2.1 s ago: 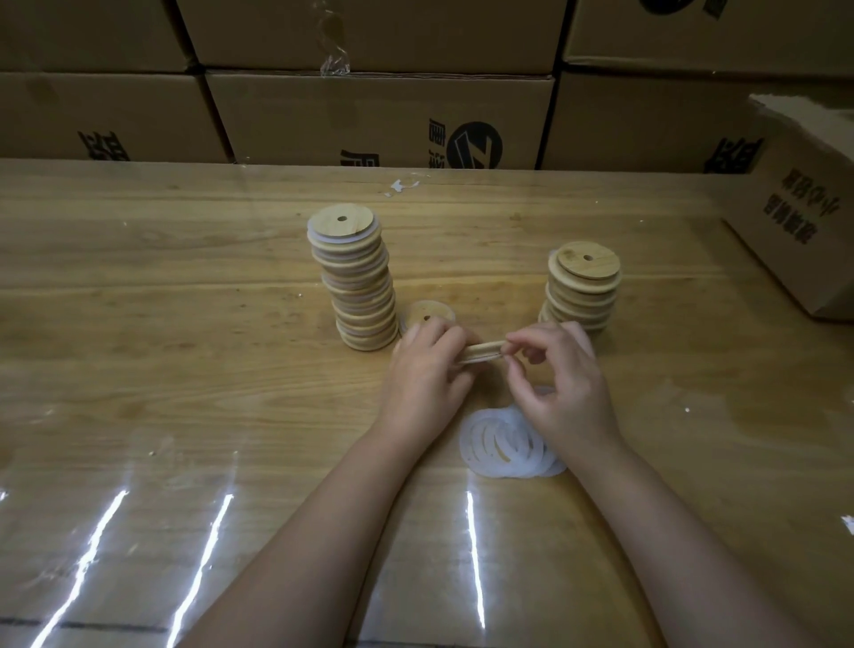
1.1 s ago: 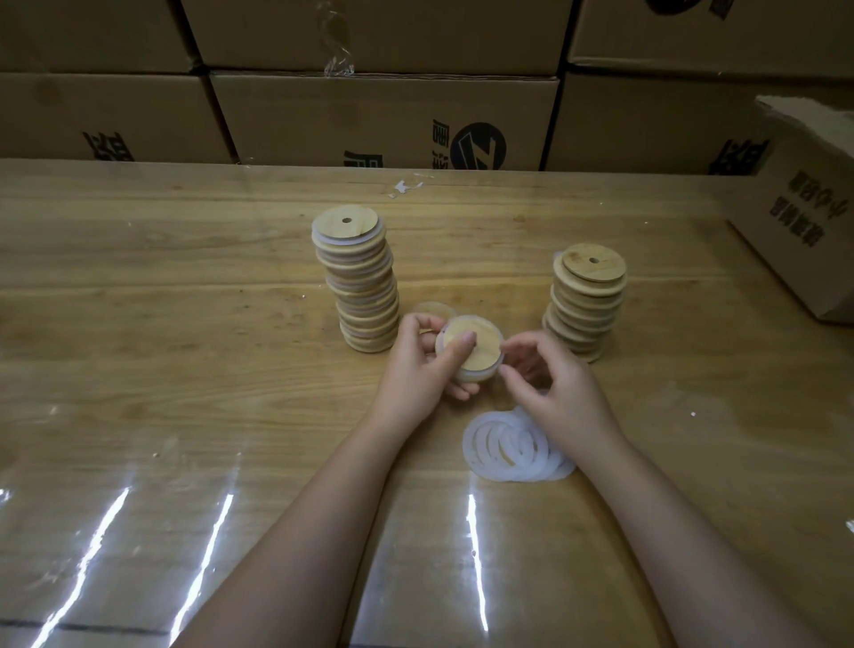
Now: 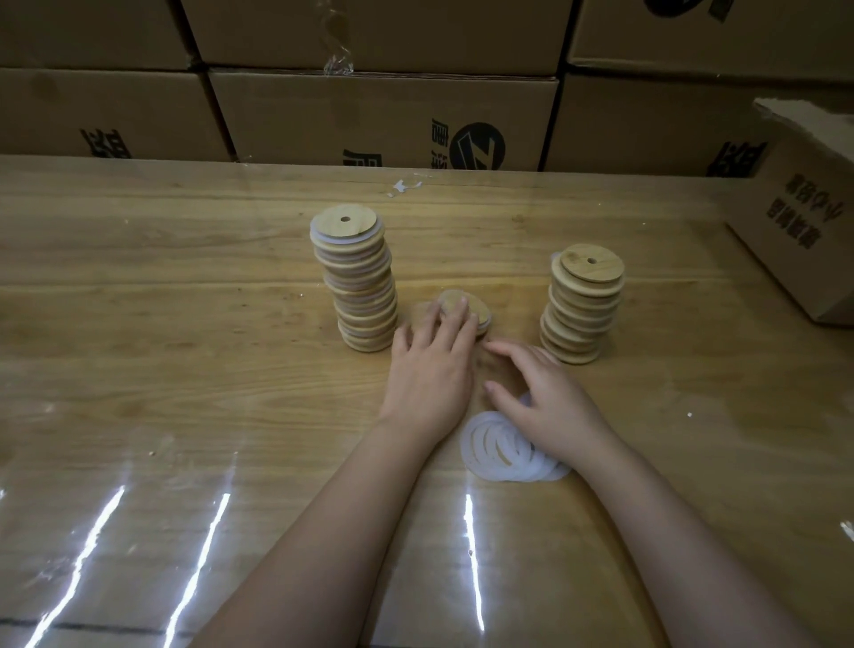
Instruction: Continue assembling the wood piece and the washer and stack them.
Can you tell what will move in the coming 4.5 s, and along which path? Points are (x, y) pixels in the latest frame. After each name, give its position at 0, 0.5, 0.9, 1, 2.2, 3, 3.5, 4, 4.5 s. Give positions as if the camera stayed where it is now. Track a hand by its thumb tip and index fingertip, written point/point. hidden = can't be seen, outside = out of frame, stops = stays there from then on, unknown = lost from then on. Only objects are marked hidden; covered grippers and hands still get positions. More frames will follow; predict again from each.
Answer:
round wooden lid with white washer: (460, 314) (440, 313) (430, 315) stops
round wooden lid: (588, 266) (588, 266) (588, 266) (588, 266) (563, 266) (477, 337) (498, 345) stops
white silicone washer: hidden hidden hidden hidden hidden (492, 409) (496, 369) stops
left hand: (466, 354)/(470, 309) (458, 373)/(458, 334) (456, 366)/(450, 332) (470, 366)/(469, 343) (558, 251)/(538, 269) (469, 347)/(464, 331) (480, 349)/(493, 336) (500, 365)/(487, 332) (477, 351)/(470, 347)
right hand: (486, 383)/(481, 341) (487, 382)/(480, 347) (488, 379)/(483, 346) (490, 378)/(484, 348) (492, 375)/(496, 387) (491, 386)/(496, 386) (512, 354)/(519, 340) (515, 348)/(516, 343) (514, 351)/(514, 346)

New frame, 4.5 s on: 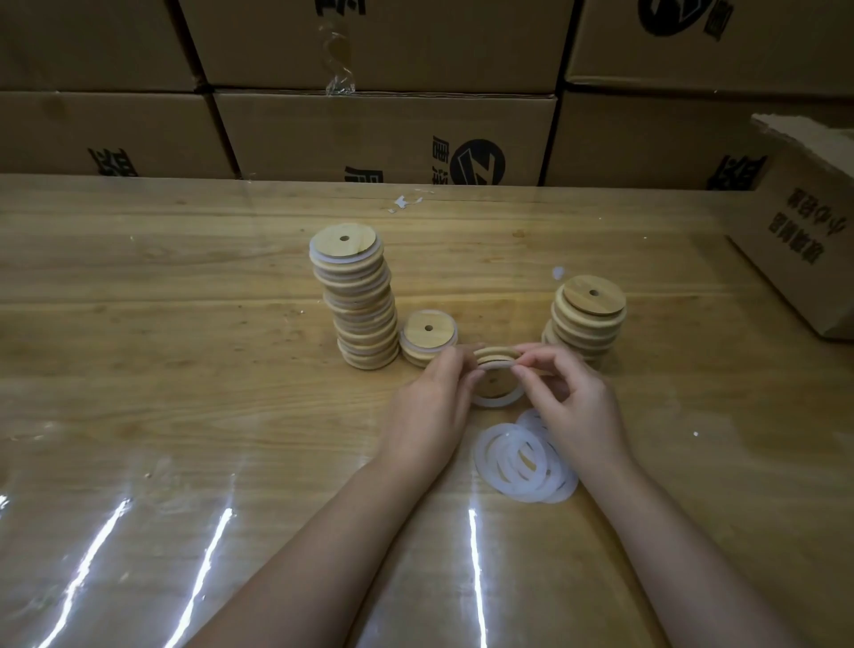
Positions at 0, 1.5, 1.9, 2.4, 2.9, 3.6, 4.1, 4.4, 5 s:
round wooden lid: (496, 369) (493, 375) (494, 374) (491, 373) (492, 373) (484, 377) (478, 372) (486, 378) (481, 379)
left hand: (478, 370)/(471, 365) (467, 362)/(466, 362) (469, 363)/(467, 361) (466, 360)/(464, 361) (466, 363)/(466, 367) (479, 372)/(479, 348) (469, 367)/(471, 351) (498, 383)/(488, 354) (486, 374)/(479, 354)

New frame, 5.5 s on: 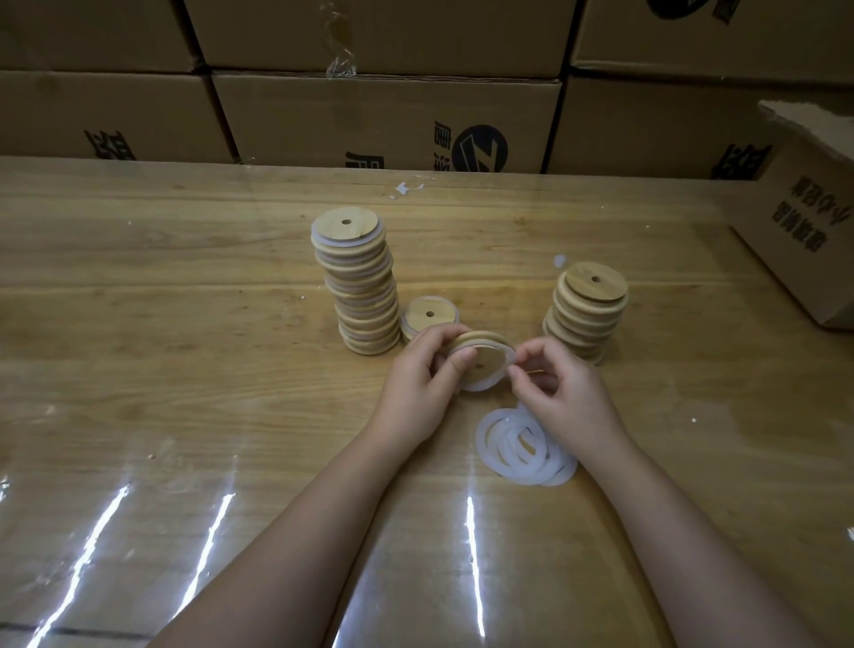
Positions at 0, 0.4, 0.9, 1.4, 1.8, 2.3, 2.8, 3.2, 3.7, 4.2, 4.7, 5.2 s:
white silicone washer: (482, 366) (484, 370) (486, 369) (488, 366) (490, 358) (485, 355) (487, 359) (482, 354) (482, 359) (485, 357) (474, 348) (483, 348)
left hand: (471, 348)/(472, 334) (485, 357)/(483, 334) (485, 359)/(485, 335) (489, 367)/(484, 344) (486, 360)/(487, 336) (481, 358)/(482, 332) (482, 368)/(482, 340) (479, 364)/(478, 335) (489, 370)/(486, 346) (492, 369)/(484, 352) (460, 340)/(457, 315) (480, 353)/(472, 325)
right hand: (507, 371)/(511, 364) (510, 370)/(514, 363) (513, 370)/(518, 364) (514, 366)/(515, 360) (516, 362)/(520, 357) (513, 369)/(517, 362) (518, 363)/(517, 358) (515, 363)/(510, 355) (515, 358)/(513, 357) (522, 362)/(517, 359) (508, 362)/(511, 330) (508, 364)/(498, 334)

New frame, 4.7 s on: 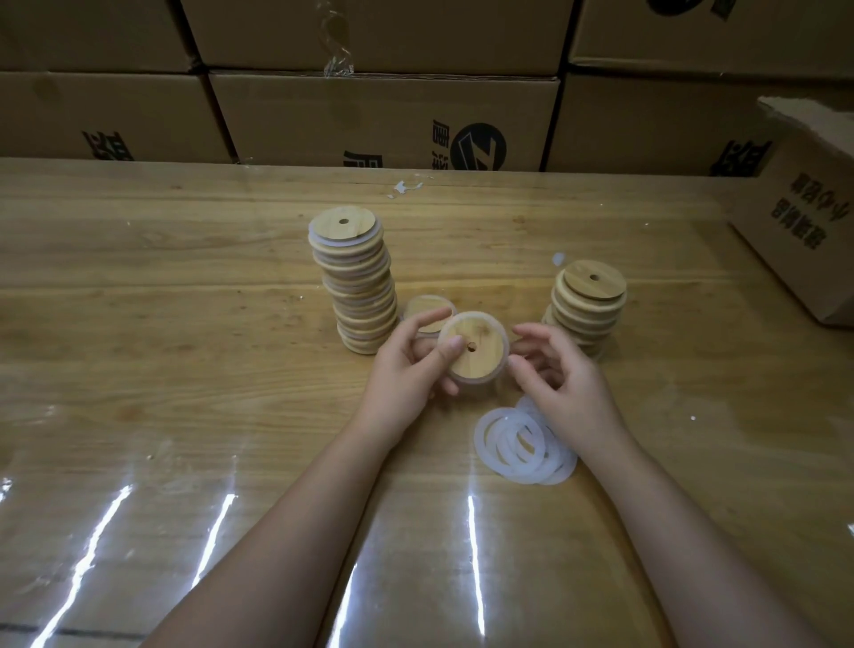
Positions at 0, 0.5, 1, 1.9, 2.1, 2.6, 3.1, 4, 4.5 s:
round wooden lid: (472, 347) (481, 347) (442, 319) (428, 307) stops
white silicone washer: (472, 347) (481, 347) (442, 319) (428, 309) stops
round wooden lid: (592, 282) (592, 282) (592, 282) (592, 282) (592, 282) (592, 282) (598, 291) (597, 290) (466, 332)
left hand: (458, 339)/(455, 315) (478, 353)/(470, 325) (447, 333)/(416, 300) (470, 370)/(468, 348) (468, 376)/(465, 354) (458, 381)/(461, 342) (490, 386)/(502, 378) (491, 379)/(501, 371) (460, 333)/(462, 334)
right hand: (506, 361)/(509, 329) (505, 363)/(496, 333) (502, 363)/(497, 335) (510, 359)/(498, 345) (511, 359)/(499, 345) (572, 342)/(586, 287) (595, 332)/(603, 296) (605, 320)/(615, 297) (504, 364)/(495, 344)

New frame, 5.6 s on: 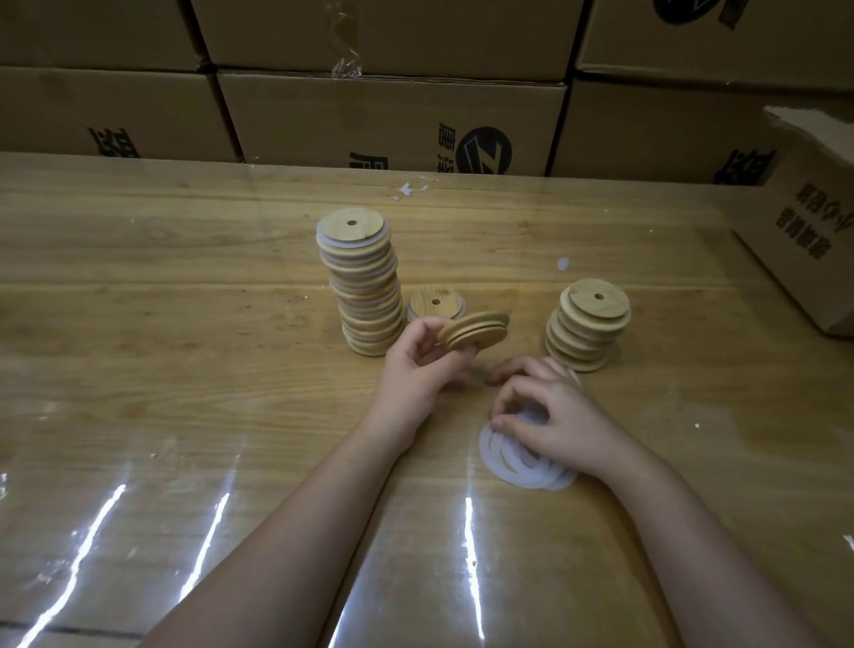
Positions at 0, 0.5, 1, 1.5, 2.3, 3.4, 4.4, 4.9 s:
round wooden lid: (474, 331) (488, 352) (506, 364) (508, 369) (508, 369) (502, 362) (493, 355) (488, 365)
white silicone washer: (512, 448) (509, 396) (511, 375) (509, 377) (511, 379) (504, 368) (496, 366) (488, 377)
left hand: (471, 353)/(463, 333) (489, 361)/(490, 338) (497, 360)/(510, 346) (496, 362)/(489, 362) (488, 360)/(476, 369) (481, 358)/(468, 352) (484, 355)/(486, 344) (498, 365)/(487, 341)
right hand: (488, 422)/(492, 418) (511, 367)/(510, 356) (519, 351)/(526, 341) (524, 352)/(522, 347) (529, 354)/(526, 352) (530, 357)/(526, 358) (522, 363)/(523, 360) (511, 371)/(512, 359)

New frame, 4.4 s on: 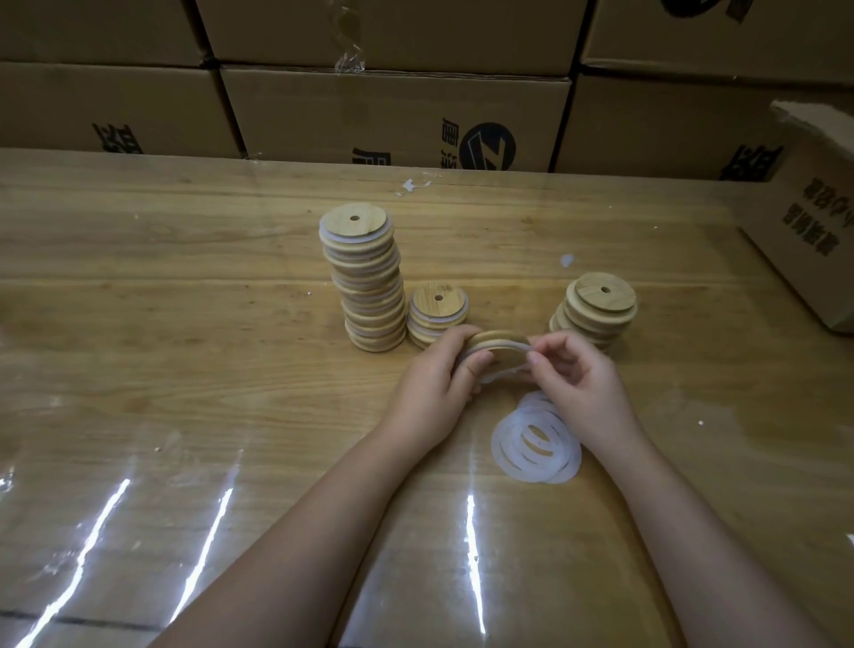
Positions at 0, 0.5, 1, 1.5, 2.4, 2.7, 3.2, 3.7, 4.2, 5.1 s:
left hand: (487, 351)/(489, 340) (501, 361)/(489, 337) (498, 357)/(489, 332) (491, 357)/(483, 334) (495, 360)/(495, 344) (492, 356)/(490, 342) (481, 348)/(482, 334) (484, 349)/(485, 336) (495, 364)/(496, 335) (493, 357)/(493, 340)

